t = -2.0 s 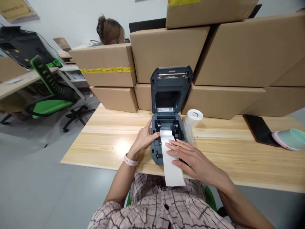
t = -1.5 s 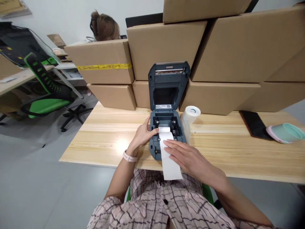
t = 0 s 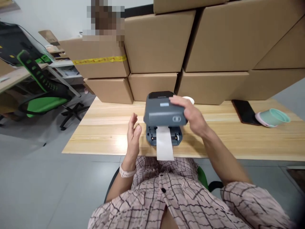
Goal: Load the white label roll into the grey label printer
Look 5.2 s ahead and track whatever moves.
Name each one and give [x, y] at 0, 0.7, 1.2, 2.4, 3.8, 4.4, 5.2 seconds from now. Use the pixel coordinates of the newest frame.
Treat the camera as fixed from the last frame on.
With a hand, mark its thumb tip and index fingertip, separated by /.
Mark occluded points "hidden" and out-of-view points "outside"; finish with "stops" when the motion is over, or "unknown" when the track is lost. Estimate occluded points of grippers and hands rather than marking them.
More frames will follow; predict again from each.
grey label printer lid: [164, 111] [162, 121] [161, 77] stops
small narrow white paper roll: hidden hidden hidden [161, 119] [201, 116] stops
large wide white label roll: [188, 102] [188, 102] [188, 102] [188, 102] [188, 102] [189, 100] [162, 115]
left hand: [139, 124]/[135, 114] [149, 135]/[146, 129] [162, 150]/[157, 160] [156, 118]/[149, 104] [153, 121]/[150, 104] stops
right hand: [183, 108]/[169, 101] [175, 132]/[166, 123] [165, 137]/[162, 128] [165, 109]/[159, 111] [201, 116]/[194, 107] [190, 101]/[178, 96] [157, 123]/[155, 112]

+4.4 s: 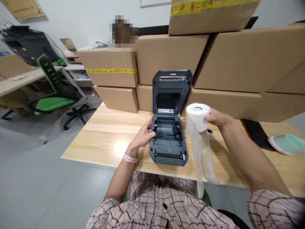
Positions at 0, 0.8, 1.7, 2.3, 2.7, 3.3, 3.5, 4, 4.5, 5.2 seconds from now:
grey label printer lid: [171, 92] [171, 92] [171, 92] [171, 92] [171, 93] [168, 135] [168, 135] [168, 136] [168, 136] [171, 132]
large wide white label roll: [197, 118] [167, 129] [166, 129] [166, 129] [166, 129] hidden hidden hidden hidden hidden
left hand: [157, 134]/[156, 115] [156, 134]/[154, 115] [156, 133]/[156, 115] [169, 157]/[172, 144] [168, 178]/[175, 176] [158, 145]/[146, 128] [158, 148]/[146, 130] [157, 164]/[157, 175] [155, 164]/[154, 177] [149, 149]/[150, 132]
right hand: [199, 120]/[186, 111] [162, 137]/[160, 125] [164, 169]/[159, 150] [199, 107]/[194, 97] [201, 76]/[183, 73] [180, 155]/[176, 138] [180, 156]/[175, 140] [181, 155]/[173, 144] [170, 151]/[168, 144] [196, 156]/[190, 130]

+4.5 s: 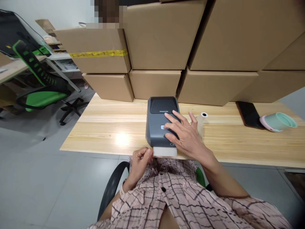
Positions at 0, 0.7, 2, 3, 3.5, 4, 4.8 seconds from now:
grey label printer lid: [163, 121] [165, 116] [165, 74] stops
small narrow white paper roll: [203, 116] [203, 116] hidden [203, 117] [164, 115] [161, 121] [161, 120]
large wide white label roll: hidden hidden [166, 114] [191, 107] stops
left hand: [152, 147]/[152, 160] [144, 134]/[144, 117] [150, 121]/[153, 109] stops
right hand: [165, 134]/[163, 128] [190, 136]/[184, 113] [170, 124]/[153, 100] [204, 119]/[198, 110] [165, 118]/[160, 115] [161, 129]/[156, 127] [172, 142]/[162, 141]

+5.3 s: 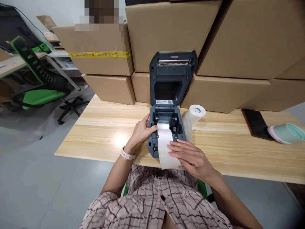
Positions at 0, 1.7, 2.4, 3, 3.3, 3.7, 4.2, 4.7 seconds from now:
grey label printer lid: [172, 78] [170, 77] [169, 130] [169, 131] [169, 131] [173, 116] [170, 79] [170, 79]
left hand: [157, 126]/[154, 113] [151, 127]/[145, 117] [162, 138]/[148, 119] [168, 172]/[164, 180] [163, 169]/[158, 177] [136, 124]/[138, 125] [161, 127]/[152, 107] [155, 128]/[149, 106]
right hand: [178, 156]/[168, 155] [208, 35]/[177, 43] [180, 145]/[169, 136] [178, 149]/[168, 138] [166, 151]/[166, 140] [184, 156]/[181, 124] [172, 95]/[164, 82] [166, 129]/[156, 127]

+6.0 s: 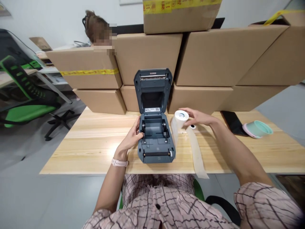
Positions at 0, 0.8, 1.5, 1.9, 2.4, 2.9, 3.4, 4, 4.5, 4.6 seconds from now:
grey label printer lid: [153, 90] [153, 90] [153, 90] [153, 90] [153, 90] [153, 90] [154, 91] [155, 135] stops
large wide white label roll: [180, 120] [154, 128] stops
left hand: [146, 133]/[140, 115] [144, 133]/[140, 115] [144, 132]/[141, 115] [144, 132]/[143, 116] [155, 158]/[159, 144] [165, 160]/[166, 144] [168, 191]/[172, 175] [149, 145]/[138, 127] [143, 164]/[137, 150] [144, 167]/[145, 172]
right hand: [184, 125]/[178, 111] [154, 137]/[150, 125] [158, 162]/[149, 147] [157, 170]/[148, 148] [168, 188]/[153, 161] [175, 190]/[159, 170] [179, 60]/[158, 78] [168, 151]/[156, 141] [164, 155]/[161, 137] [161, 158]/[158, 138]

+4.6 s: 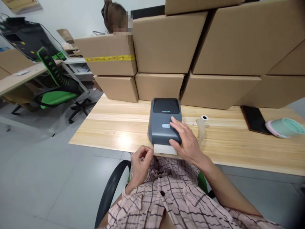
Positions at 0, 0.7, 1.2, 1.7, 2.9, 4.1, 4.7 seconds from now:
grey label printer lid: [165, 121] [165, 121] [167, 118] [168, 79] [169, 77] stops
small narrow white paper roll: [203, 120] [203, 120] [203, 120] [203, 120] [203, 120] [163, 120] [163, 121]
large wide white label roll: [165, 116] [165, 116] [165, 116] [165, 116] [201, 105] [188, 109] [188, 109]
left hand: [152, 147]/[153, 152] [143, 137]/[148, 140] [143, 130]/[147, 118] [157, 115]/[153, 101] [153, 120]/[155, 106] [154, 120]/[155, 106] [157, 119]/[155, 106]
right hand: [170, 140]/[169, 122] [172, 144]/[174, 124] [186, 144]/[184, 120] [180, 63]/[185, 44] [198, 111]/[197, 95] [162, 121]/[158, 117] [166, 143]/[162, 136]

